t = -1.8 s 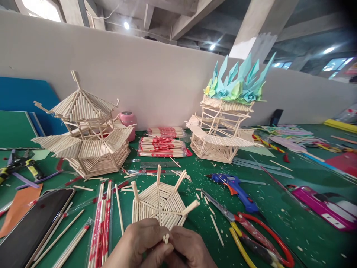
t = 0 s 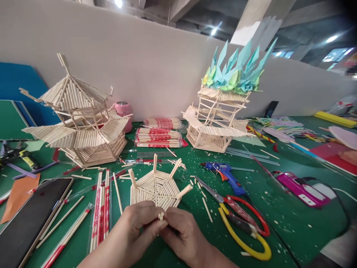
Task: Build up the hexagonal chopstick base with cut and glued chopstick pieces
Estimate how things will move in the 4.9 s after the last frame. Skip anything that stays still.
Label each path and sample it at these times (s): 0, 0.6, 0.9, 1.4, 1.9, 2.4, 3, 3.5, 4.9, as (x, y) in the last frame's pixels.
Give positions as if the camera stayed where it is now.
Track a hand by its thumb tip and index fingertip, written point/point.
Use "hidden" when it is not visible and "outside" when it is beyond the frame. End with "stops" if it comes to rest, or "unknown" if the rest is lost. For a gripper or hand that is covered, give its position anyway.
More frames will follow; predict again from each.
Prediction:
left hand: (167, 221)/(166, 234) (166, 221)/(168, 233) (166, 221)/(167, 234) (167, 222)/(168, 237) (167, 221)/(164, 240) (165, 222)/(163, 237) (165, 221)/(163, 235) (166, 222)/(165, 235) (163, 225)/(168, 227)
right hand: (159, 229)/(159, 238) (160, 228)/(160, 239) (160, 228)/(161, 240) (171, 225)/(160, 226) (159, 230)/(160, 238) (158, 228)/(158, 238) (159, 229)/(158, 239) (158, 229)/(159, 239) (171, 225)/(158, 216)

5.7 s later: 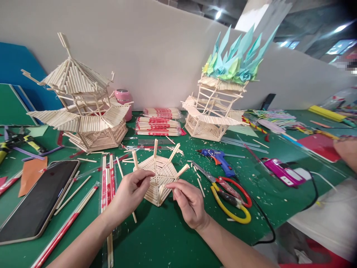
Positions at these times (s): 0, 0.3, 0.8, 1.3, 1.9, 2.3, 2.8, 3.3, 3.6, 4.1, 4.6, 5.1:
left hand: (151, 177)/(157, 177) (148, 173)/(153, 180) (124, 169)/(127, 160) (128, 181)/(134, 169) (133, 205)/(140, 185) (142, 215)/(148, 214) (192, 214)/(188, 198) (194, 222)/(187, 195) (194, 221)/(186, 196) (193, 219)/(186, 198) (193, 217)/(185, 198) (196, 217)/(186, 197)
right hand: (177, 190)/(165, 189) (180, 190)/(174, 200) (194, 185)/(194, 172) (183, 178)/(183, 164) (184, 168)/(180, 156) (191, 181)/(187, 168) (181, 180)/(180, 177) (181, 180)/(179, 177) (183, 179)/(180, 181) stops

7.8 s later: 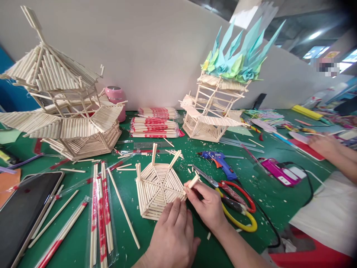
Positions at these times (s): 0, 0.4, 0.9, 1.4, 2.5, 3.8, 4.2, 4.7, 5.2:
left hand: (201, 233)/(190, 211) (201, 234)/(190, 212) (203, 232)/(190, 211) (201, 234)/(189, 210) (206, 232)/(190, 212) (202, 233)/(190, 211) (203, 231)/(190, 212) (197, 229)/(189, 209) (188, 209)/(187, 191)
right hand: (188, 187)/(184, 190) (188, 187)/(184, 190) (188, 187)/(184, 190) (188, 188)/(184, 191) (188, 188)/(185, 191) (188, 187)/(184, 190) (188, 188)/(184, 190) (205, 186)/(195, 177) (200, 186)/(192, 177)

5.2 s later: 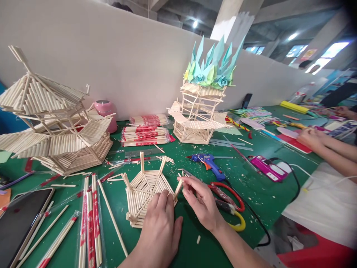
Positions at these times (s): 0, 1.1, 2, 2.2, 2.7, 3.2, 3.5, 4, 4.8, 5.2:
pair of short cut chopstick pieces: (41, 232) (41, 232) (41, 232) (41, 232) (41, 232) (41, 232) (41, 232) (41, 232) (50, 215) (48, 225)
left hand: (175, 214)/(175, 196) (175, 215)/(174, 199) (175, 217)/(174, 200) (175, 216)/(174, 200) (200, 264)/(193, 248) outside outside/(112, 241) (52, 229)/(38, 241) (48, 222)/(40, 235) (43, 233)/(35, 249)
right hand: (185, 189)/(178, 181) (176, 193)/(173, 193) (176, 193)/(173, 195) (179, 195)/(175, 185) (208, 184)/(201, 191) (205, 191)/(200, 192) (198, 193)/(194, 191) (194, 192)/(190, 191) (190, 192)/(188, 192) (189, 194)/(186, 195)

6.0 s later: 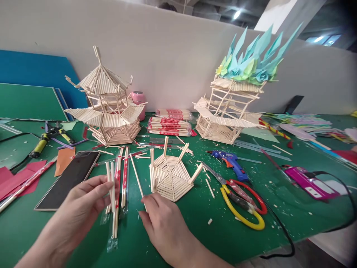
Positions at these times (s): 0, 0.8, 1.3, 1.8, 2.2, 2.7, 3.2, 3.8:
long bare chopstick: (138, 181) (144, 192) (144, 205) (162, 225) (170, 227) (168, 225) (169, 224) (171, 220)
pair of short cut chopstick pieces: (111, 185) (112, 184) (128, 184) (156, 215) (166, 218) (166, 214) stops
chopstick pair in red-printed clear wrapper: (117, 201) (109, 198) (118, 187) stops
left hand: (118, 186)/(114, 184) (124, 179)/(126, 180) (134, 177)/(140, 174) (172, 216)/(171, 241) (183, 210)/(185, 244) (176, 207)/(183, 222) (177, 206)/(182, 219) (181, 208)/(180, 220)
right hand: (146, 212)/(140, 208) (163, 217)/(156, 217) (171, 246)/(163, 239) (171, 211)/(161, 215) (173, 202)/(173, 218) (176, 195)/(181, 213) (177, 195)/(180, 214) (183, 190)/(188, 209)

